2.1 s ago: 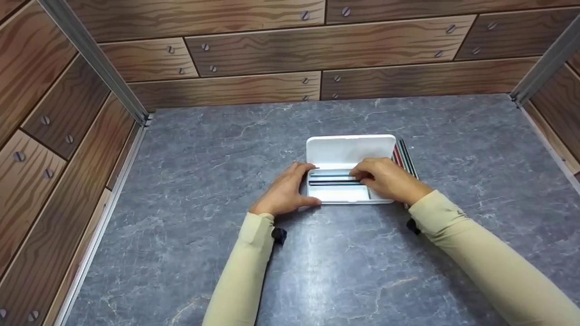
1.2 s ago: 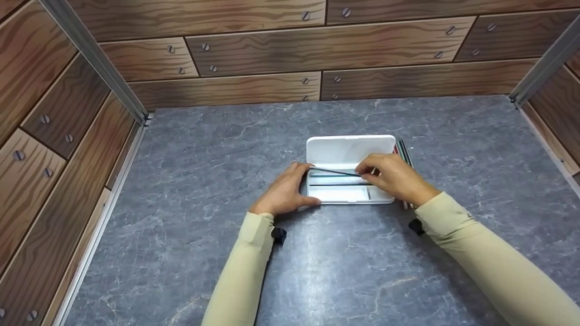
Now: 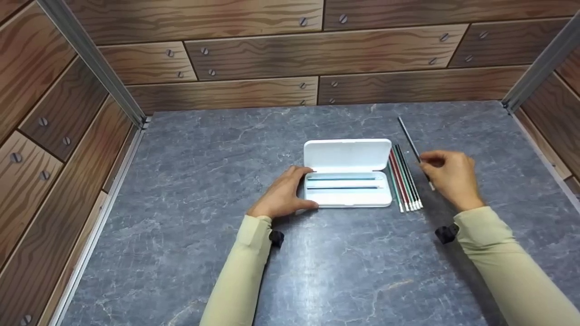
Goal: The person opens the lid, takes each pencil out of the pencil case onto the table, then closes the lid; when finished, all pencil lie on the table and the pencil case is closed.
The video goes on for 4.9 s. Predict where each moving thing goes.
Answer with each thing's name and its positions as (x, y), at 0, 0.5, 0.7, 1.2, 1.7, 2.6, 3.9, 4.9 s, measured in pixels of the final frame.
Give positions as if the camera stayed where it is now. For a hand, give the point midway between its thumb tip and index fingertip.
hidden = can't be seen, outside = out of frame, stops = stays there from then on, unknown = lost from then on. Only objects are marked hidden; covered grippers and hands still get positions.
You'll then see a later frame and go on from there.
black pencil: (416, 153) (421, 172) (416, 174) (413, 175) (407, 168) stops
teal pencil: (343, 179) (343, 179) (343, 179) (343, 179) (343, 179) (336, 182) (343, 175) (417, 155)
right hand: (425, 163) (428, 177) (422, 179) (418, 182) (406, 168) (363, 187) (365, 183) (425, 170)

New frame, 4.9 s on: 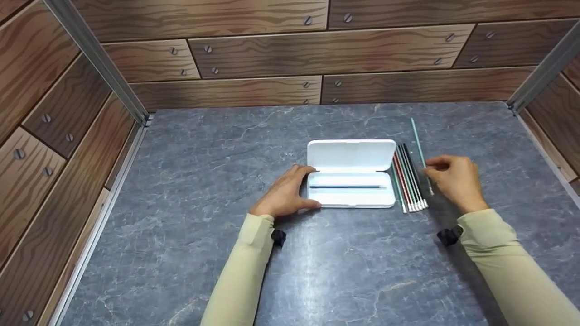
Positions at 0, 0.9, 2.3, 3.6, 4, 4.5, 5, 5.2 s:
teal pencil: (421, 156) (422, 174) (427, 173) stops
teal pencil: (346, 187) (346, 187) (346, 187) (349, 175) (364, 162) (393, 151) (431, 151) (434, 164)
right hand: (429, 171) (428, 185) (369, 183) (375, 183) (387, 175) (407, 166) (436, 167) (438, 178)

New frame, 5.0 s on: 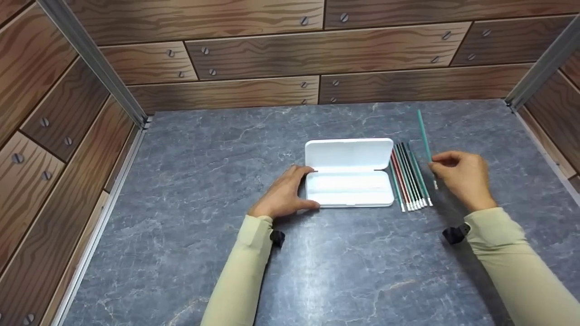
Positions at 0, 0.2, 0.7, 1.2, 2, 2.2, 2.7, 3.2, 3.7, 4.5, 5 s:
teal pencil: (428, 149) (431, 163) (424, 172) stops
dark blue pencil: hidden hidden hidden hidden hidden hidden (340, 185) (349, 169) (399, 156) (426, 170) (424, 172)
right hand: (435, 165) (437, 177) (430, 185) (430, 182) (365, 191) (364, 192) (363, 191) (371, 181) (410, 170) (432, 180) (430, 181)

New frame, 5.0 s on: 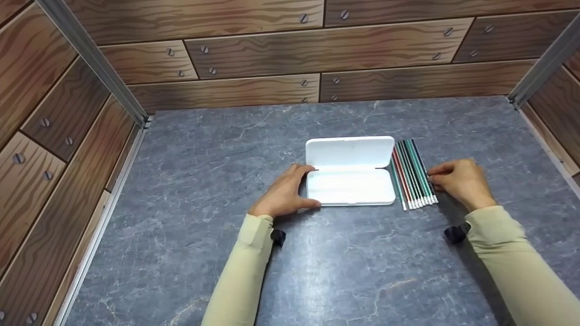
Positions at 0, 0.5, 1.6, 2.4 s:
white pencil case: (350, 171) (350, 171) (350, 185) (352, 187)
right hand: (432, 180) (409, 149) (396, 175) (386, 186)

